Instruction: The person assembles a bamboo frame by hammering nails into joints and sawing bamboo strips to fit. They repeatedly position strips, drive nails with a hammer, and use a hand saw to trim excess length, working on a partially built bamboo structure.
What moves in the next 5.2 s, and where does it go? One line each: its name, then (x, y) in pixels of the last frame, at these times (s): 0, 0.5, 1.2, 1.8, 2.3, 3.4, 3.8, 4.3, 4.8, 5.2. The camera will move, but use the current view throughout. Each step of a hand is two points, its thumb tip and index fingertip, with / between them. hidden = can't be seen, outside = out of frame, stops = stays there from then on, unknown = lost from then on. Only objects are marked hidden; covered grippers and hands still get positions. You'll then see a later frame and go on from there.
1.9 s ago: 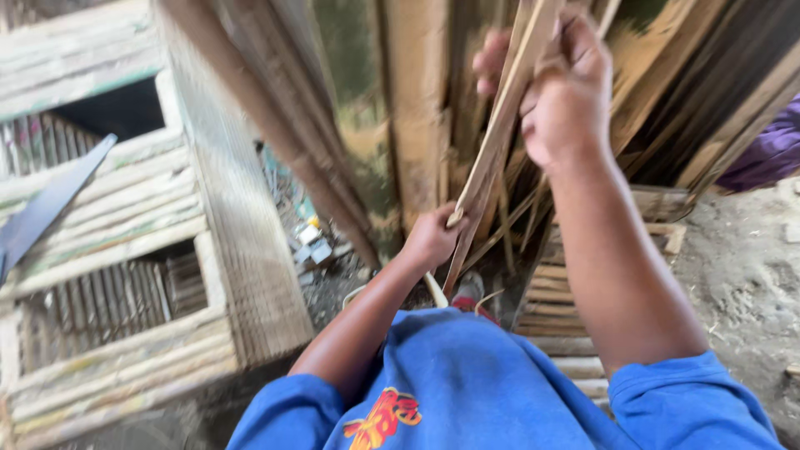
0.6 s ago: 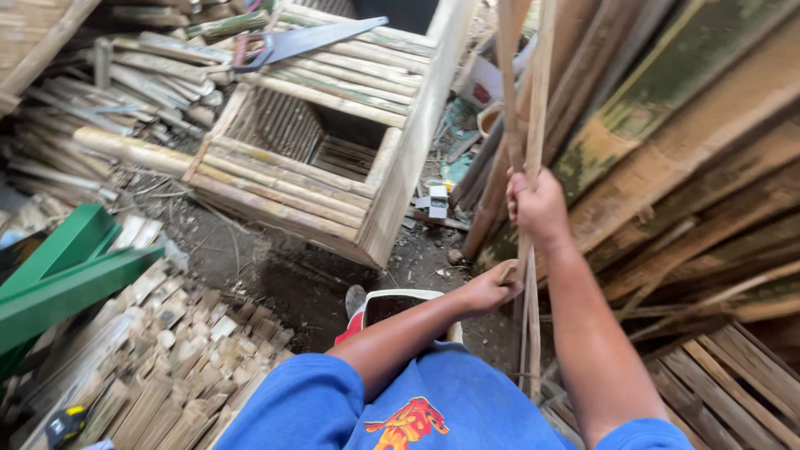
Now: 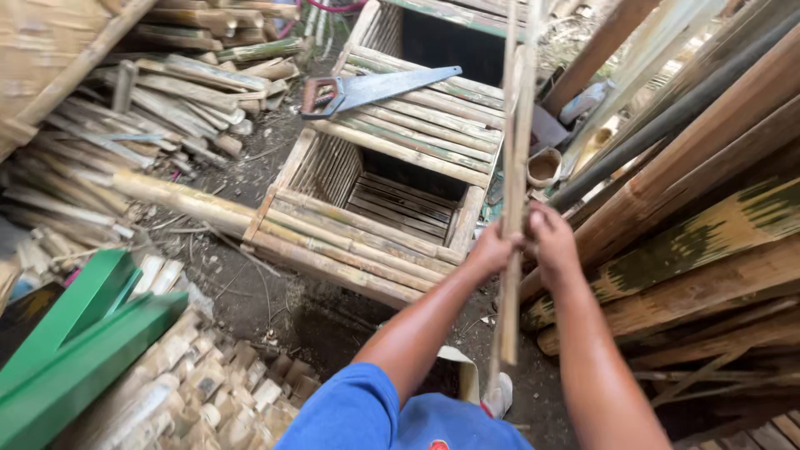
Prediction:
long thin bamboo strip: (509, 125) (433, 131) (410, 162) stops
long thin bamboo strip: (524, 125) (452, 136) (438, 167) stops
left hand: (520, 238)/(515, 225) (427, 217)/(426, 219) (416, 287)/(435, 300) (387, 363)/(386, 354) (343, 361)/(344, 354) (157, 287)/(157, 286) (73, 258)/(74, 258) (23, 218)/(25, 216) (42, 162)/(54, 160) (91, 97)/(93, 102)
right hand: (534, 218)/(528, 210) (510, 375)/(506, 370) (439, 308)/(440, 297) (556, 258)/(552, 256) (401, 311)/(398, 306) (184, 216)/(188, 216) (114, 202)/(121, 202) (36, 146)/(46, 147) (112, 109)/(121, 112) (222, 86)/(229, 90)

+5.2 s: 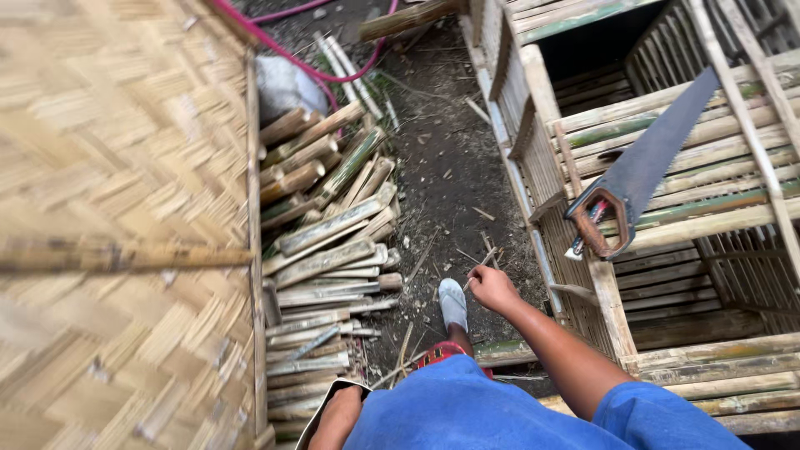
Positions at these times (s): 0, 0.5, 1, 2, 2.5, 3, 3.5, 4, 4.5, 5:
red-handled claw hammer: (596, 215) (596, 215) (596, 215) (600, 195) (580, 199) (627, 90) outside outside (542, 103) (516, 73)
long thin bamboo strip: (744, 119) (744, 119) (744, 119) (730, 126) (734, 118) outside outside outside outside outside
left hand: (370, 397)/(364, 395) (403, 281)/(407, 263) (437, 153)/(439, 147) (681, 59)/(706, 60) (702, 28)/(713, 31) outside outside outside outside outside
right hand: (470, 283)/(471, 279) (503, 247)/(503, 246) (552, 192)/(557, 193) (625, 205)/(635, 204) (584, 190)/(593, 199) (628, 82)/(663, 64) outside outside (540, 78)/(543, 87) (524, 46)/(526, 53)

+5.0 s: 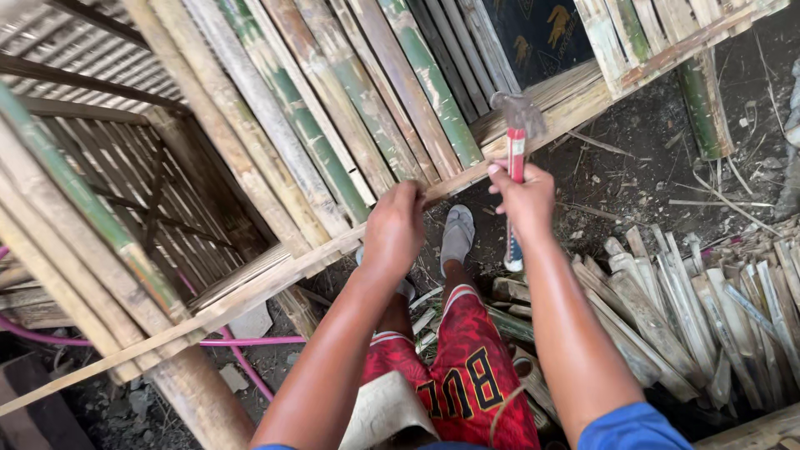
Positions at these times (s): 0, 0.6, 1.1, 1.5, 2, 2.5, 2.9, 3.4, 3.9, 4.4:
red-handled claw hammer: (516, 169) (513, 170) (521, 231) (508, 249) (517, 243) (510, 249) (504, 240) (547, 289) (489, 233) (527, 246)
long thin bamboo strip: (256, 286) (281, 272) (270, 280) (264, 280) (262, 283) (267, 280) (261, 280) (259, 282) (254, 289) (241, 289)
left hand: (419, 201)/(418, 191) (436, 182)/(436, 173) (450, 179)/(451, 173) (449, 179)/(447, 173) (448, 183)/(448, 175) (432, 199)/(442, 167) (433, 197)/(440, 165) (435, 192)/(437, 154) stops
right hand: (493, 168)/(494, 162) (484, 168)/(488, 163) (507, 244)/(502, 235) (499, 269)/(488, 275) (517, 251)/(497, 272) (515, 256)/(495, 276) (508, 254)/(493, 275) (519, 278)/(496, 286) (498, 265)/(493, 285) (509, 264)/(497, 266)

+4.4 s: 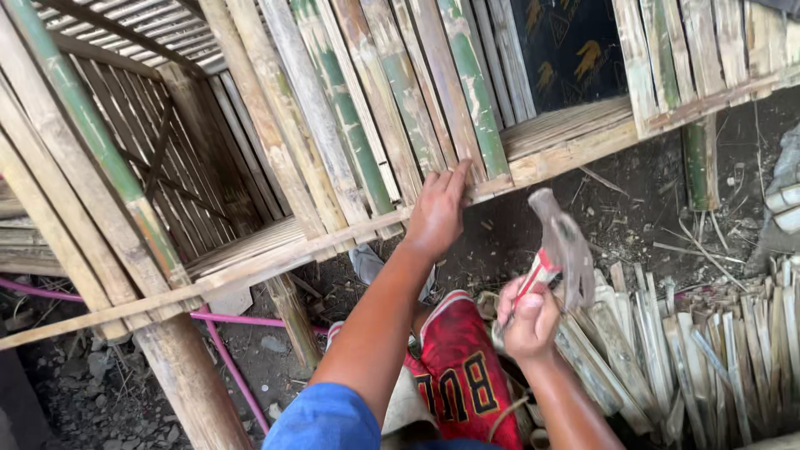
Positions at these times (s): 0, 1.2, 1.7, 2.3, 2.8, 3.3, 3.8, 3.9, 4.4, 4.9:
red-handled claw hammer: (540, 270) (417, 319) (388, 294) (385, 318) (360, 300) (408, 324) (375, 322) (369, 304) (420, 390) (368, 298)
long thin bamboo strip: (244, 267) (213, 284) (213, 284) (248, 272) (254, 268) (262, 272) (266, 277) (263, 279) (264, 270) (241, 253)
left hand: (456, 209)/(466, 165) outside (308, 311)/(309, 301) (325, 247)/(324, 242) (328, 245)/(327, 241) (287, 268)/(284, 251) (290, 273)/(288, 246) (291, 273)/(288, 247) (290, 271)/(288, 245) (287, 402)/(293, 379)
right hand: (521, 284)/(506, 285) (436, 358)/(438, 359) (395, 332)/(396, 343) (374, 364)/(379, 362) (362, 349)/(371, 347) (400, 365)/(396, 376) (364, 362)/(370, 356) (365, 360)/(373, 355) (378, 381)/(377, 354) (375, 341)/(386, 335)

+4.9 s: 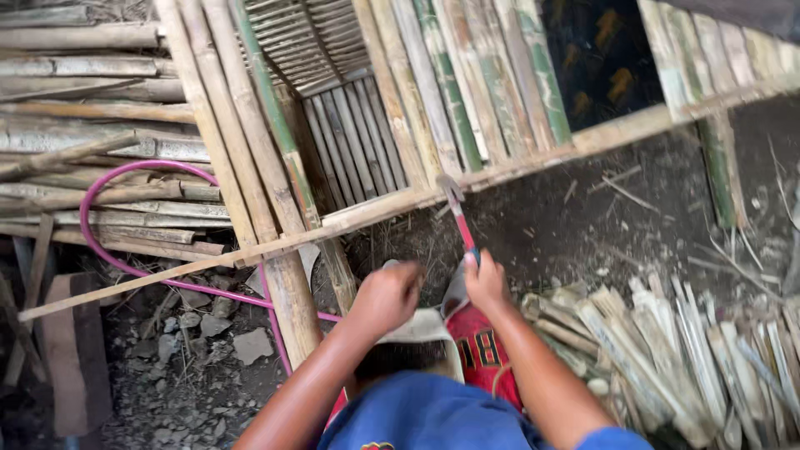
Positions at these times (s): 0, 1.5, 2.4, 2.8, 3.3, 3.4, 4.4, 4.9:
red-handled claw hammer: (464, 229) (543, 229) (548, 193) (638, 208) (622, 218) (594, 231) (525, 183) (524, 121)
long thin bamboo strip: (312, 235) (312, 235) (339, 237) (335, 235) (336, 235) (336, 236) (324, 243) (324, 243)
left hand: (411, 289)/(414, 275) (497, 235)/(504, 220) (498, 174)/(497, 168) (495, 179)/(493, 163) (488, 182)/(488, 167) (488, 183)/(487, 167) (505, 263)/(508, 253) (568, 166)/(562, 160)
right hand: (471, 260)/(475, 263) (540, 260)/(542, 268) (555, 235)/(552, 251) (617, 256)/(591, 249) (581, 250)/(563, 252) (557, 248)/(548, 247) (524, 213)/(533, 220) (689, 86)/(701, 77)

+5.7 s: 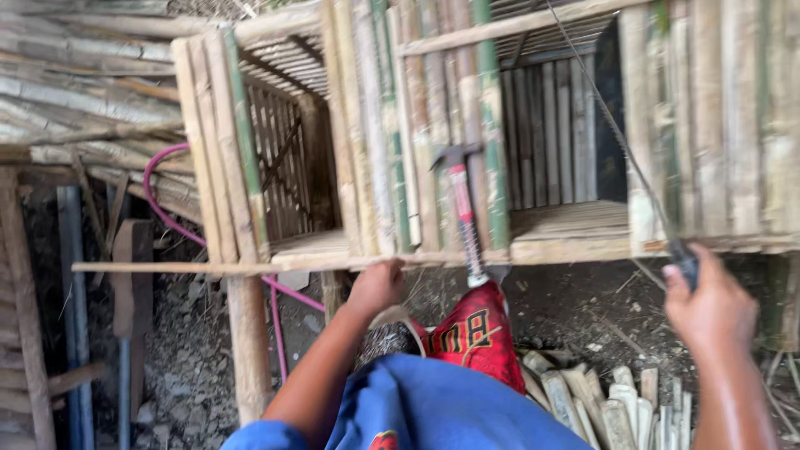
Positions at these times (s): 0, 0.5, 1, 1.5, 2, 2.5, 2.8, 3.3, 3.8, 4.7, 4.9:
red-handled claw hammer: (464, 210) (464, 210) (464, 210) (464, 210) (464, 210) (464, 210) (464, 210) (464, 210) (464, 210) (460, 253) (330, 248)
hand saw with wooden handle: (631, 162) (348, 266) (341, 277) (347, 262) (349, 260) (346, 259) (344, 341) (347, 354) (321, 266) (350, 178) (350, 178)
long thin bamboo strip: (294, 265) (287, 261) (295, 262) (294, 262) (287, 261) (285, 260) (284, 258) (287, 259) (286, 261) (136, 284) (140, 279)
left hand: (400, 271)/(401, 264) (348, 256)/(344, 241) (354, 254)/(348, 246) (354, 254)/(348, 245) (351, 256)/(348, 245) (348, 259)/(346, 246) (348, 262)/(349, 241) (351, 260)/(354, 240) (341, 263)/(348, 248) (245, 270)/(250, 256) (249, 274)/(256, 258)
right hand: (669, 271)/(695, 255) (360, 357)/(377, 331) (344, 375)/(363, 355) (358, 355)/(377, 335) (364, 362)/(382, 342) (362, 362)/(380, 342) (355, 432)/(373, 411) (357, 441)/(376, 419) (348, 339)/(361, 317) (449, 251)/(456, 254) (317, 277)/(325, 275)

